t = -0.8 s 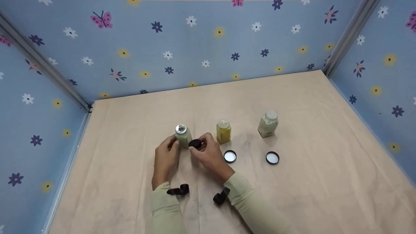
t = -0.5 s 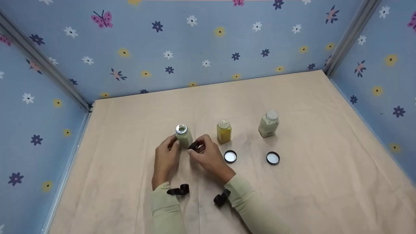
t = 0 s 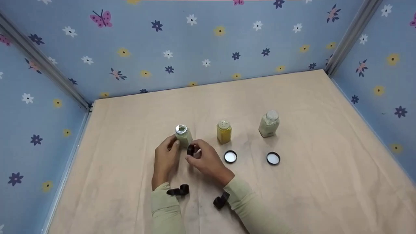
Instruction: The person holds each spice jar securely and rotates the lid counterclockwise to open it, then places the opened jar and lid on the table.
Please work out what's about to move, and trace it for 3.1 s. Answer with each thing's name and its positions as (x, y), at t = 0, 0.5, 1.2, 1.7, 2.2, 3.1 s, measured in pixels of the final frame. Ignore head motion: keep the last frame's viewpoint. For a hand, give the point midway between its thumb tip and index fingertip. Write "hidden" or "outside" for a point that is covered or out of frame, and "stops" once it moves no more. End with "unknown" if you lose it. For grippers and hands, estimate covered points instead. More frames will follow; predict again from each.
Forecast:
black jar lid with white liner: (191, 150) (190, 153) (190, 157) (190, 158) stops
right hand: (183, 148) (183, 149) (183, 155) stops

